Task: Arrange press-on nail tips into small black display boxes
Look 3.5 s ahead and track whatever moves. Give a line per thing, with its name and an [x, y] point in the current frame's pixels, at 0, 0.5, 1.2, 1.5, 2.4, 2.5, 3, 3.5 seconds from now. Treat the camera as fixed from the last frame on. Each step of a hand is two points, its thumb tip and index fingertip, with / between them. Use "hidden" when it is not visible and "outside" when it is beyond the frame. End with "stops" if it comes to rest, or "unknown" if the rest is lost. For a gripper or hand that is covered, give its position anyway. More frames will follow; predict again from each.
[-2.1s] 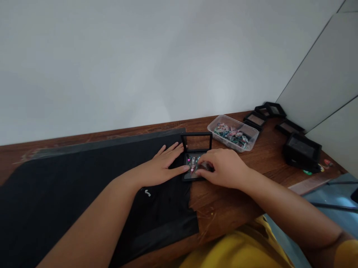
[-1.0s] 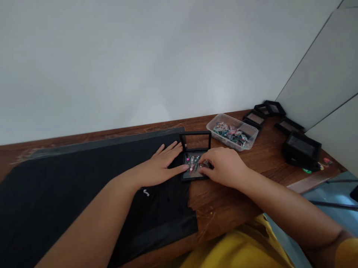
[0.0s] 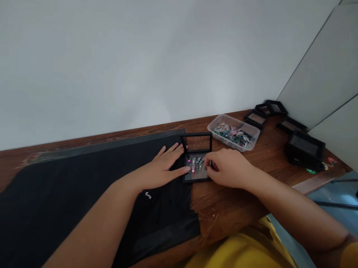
black display box filled with nail tips: [196, 161] [196, 161] [196, 160] [197, 160] [196, 170] [195, 171] [193, 171] [196, 171]
left hand: [185, 168]/[187, 147] [186, 168]/[187, 147] [186, 168]/[187, 147] [185, 166]/[187, 147] [182, 156]/[185, 152] [181, 158]/[183, 155] [177, 177]/[185, 160] [182, 183]/[187, 156]
right hand: [209, 168]/[207, 169] [200, 174]/[204, 170] [198, 167]/[200, 162] [202, 151]/[201, 138] [208, 153]/[204, 148] [207, 159]/[203, 154] [207, 187]/[207, 182] [210, 187]/[211, 182]

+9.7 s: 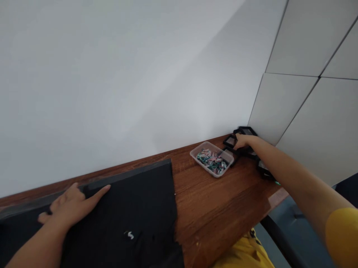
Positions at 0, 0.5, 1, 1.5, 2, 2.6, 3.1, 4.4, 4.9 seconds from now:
small black hinged display box: [231, 141] [223, 129] [155, 156] [156, 171] [157, 175] [151, 180] [135, 182] [143, 202] [146, 197]
right hand: [233, 150]/[234, 137] [223, 137]/[225, 128] [162, 167]/[166, 156] [151, 189]/[170, 160] [151, 196]/[171, 160] [147, 201]/[166, 167] [161, 182]/[163, 170] [159, 212]/[159, 206] [155, 198]/[167, 204]

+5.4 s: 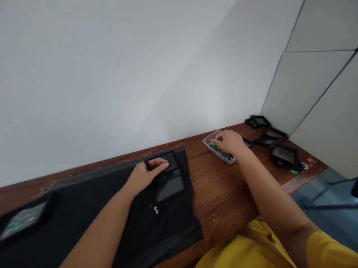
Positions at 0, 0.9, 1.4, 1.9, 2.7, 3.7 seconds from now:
teal press-on nail tip: hidden hidden hidden [180, 157] [177, 164] [179, 167]
left hand: [169, 162]/[166, 163] [169, 162]/[166, 160] [170, 162]/[164, 164] [164, 160]/[133, 137] [181, 165]/[177, 162] [179, 168]/[180, 162]
right hand: [213, 141]/[215, 144] [222, 149]/[214, 143] [219, 141]/[213, 133] [176, 161]/[182, 149] [171, 165]/[178, 158] [172, 167]/[179, 159]

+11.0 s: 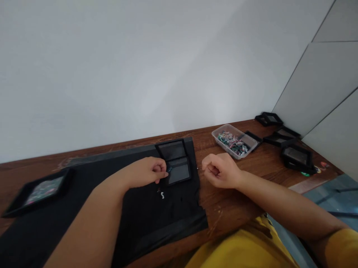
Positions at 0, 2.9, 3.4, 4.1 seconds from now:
left hand: [169, 175]/[158, 176] [158, 158]/[158, 151] [168, 157]/[167, 153] [173, 154]/[174, 153]
right hand: [206, 169]/[202, 171] [227, 130]/[227, 130] [219, 138]/[220, 136] [214, 127]/[218, 130]

